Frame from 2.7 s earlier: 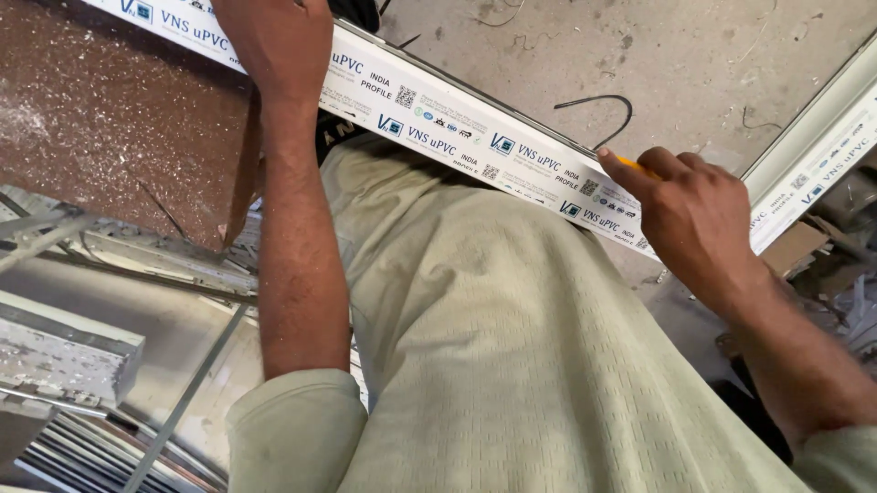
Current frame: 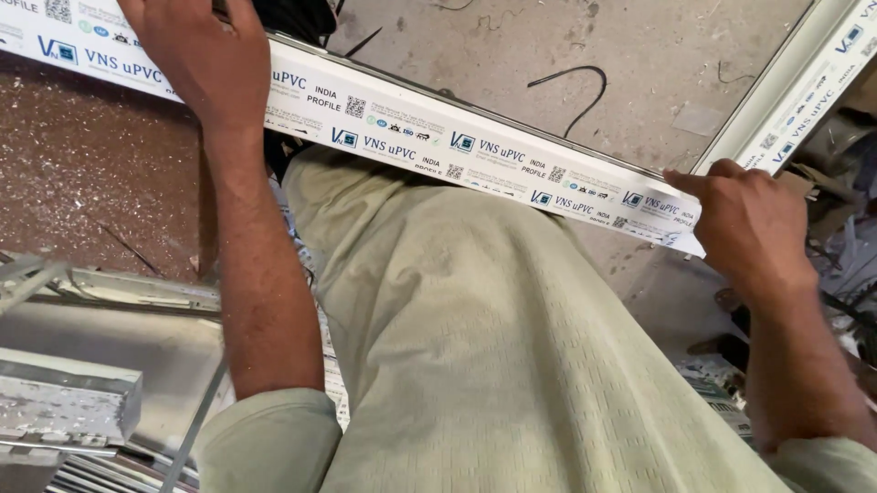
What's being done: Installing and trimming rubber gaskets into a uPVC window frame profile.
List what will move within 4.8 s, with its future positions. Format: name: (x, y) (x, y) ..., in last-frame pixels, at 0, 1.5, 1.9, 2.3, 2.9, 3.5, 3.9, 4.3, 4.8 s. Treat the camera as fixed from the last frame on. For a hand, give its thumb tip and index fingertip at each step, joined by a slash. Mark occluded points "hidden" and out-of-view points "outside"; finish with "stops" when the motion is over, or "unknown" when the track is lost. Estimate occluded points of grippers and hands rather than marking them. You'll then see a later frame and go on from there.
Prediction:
yellow utility knife: hidden hidden hidden hidden hidden (725, 208) (734, 206) (735, 194) (723, 254)
right hand: (726, 209)/(664, 173) (747, 222)/(706, 198) (724, 231)/(691, 194) (743, 225)/(697, 195) (740, 232)/(702, 192) (745, 231)/(705, 192) (738, 221)/(715, 189) (730, 220)/(722, 174) (711, 280)/(737, 242)

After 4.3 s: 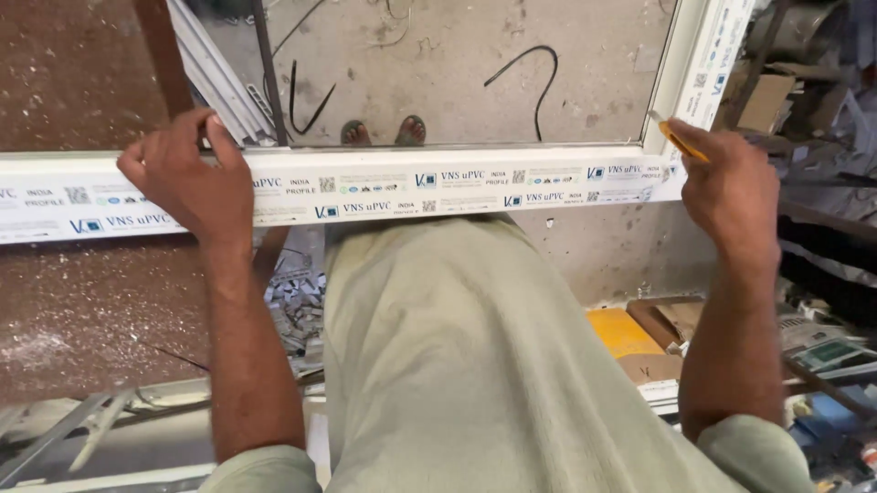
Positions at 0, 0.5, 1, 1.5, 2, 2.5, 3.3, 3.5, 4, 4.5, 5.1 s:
yellow utility knife: (684, 142) (693, 199) (765, 236) (855, 186) (785, 184) (803, 151) (799, 147) (805, 146) (774, 128) (845, 80) outside
left hand: (213, 127)/(213, 120) (464, 151)/(459, 138) (642, 146)/(635, 136) (660, 145)/(663, 134) (661, 148)/(663, 145) (602, 147)/(596, 139) (643, 139)/(638, 133) (622, 136)/(626, 126) (599, 144)/(633, 106) (654, 139)/(679, 104) (652, 142)/(640, 135)
right hand: (688, 167)/(666, 129) (691, 225)/(700, 185) (762, 251)/(775, 221) (854, 202)/(865, 170) (787, 207)/(796, 181) (800, 177)/(809, 142) (802, 147)/(804, 118) (800, 155)/(813, 115) (771, 140)/(778, 104) (842, 97)/(844, 54) outside

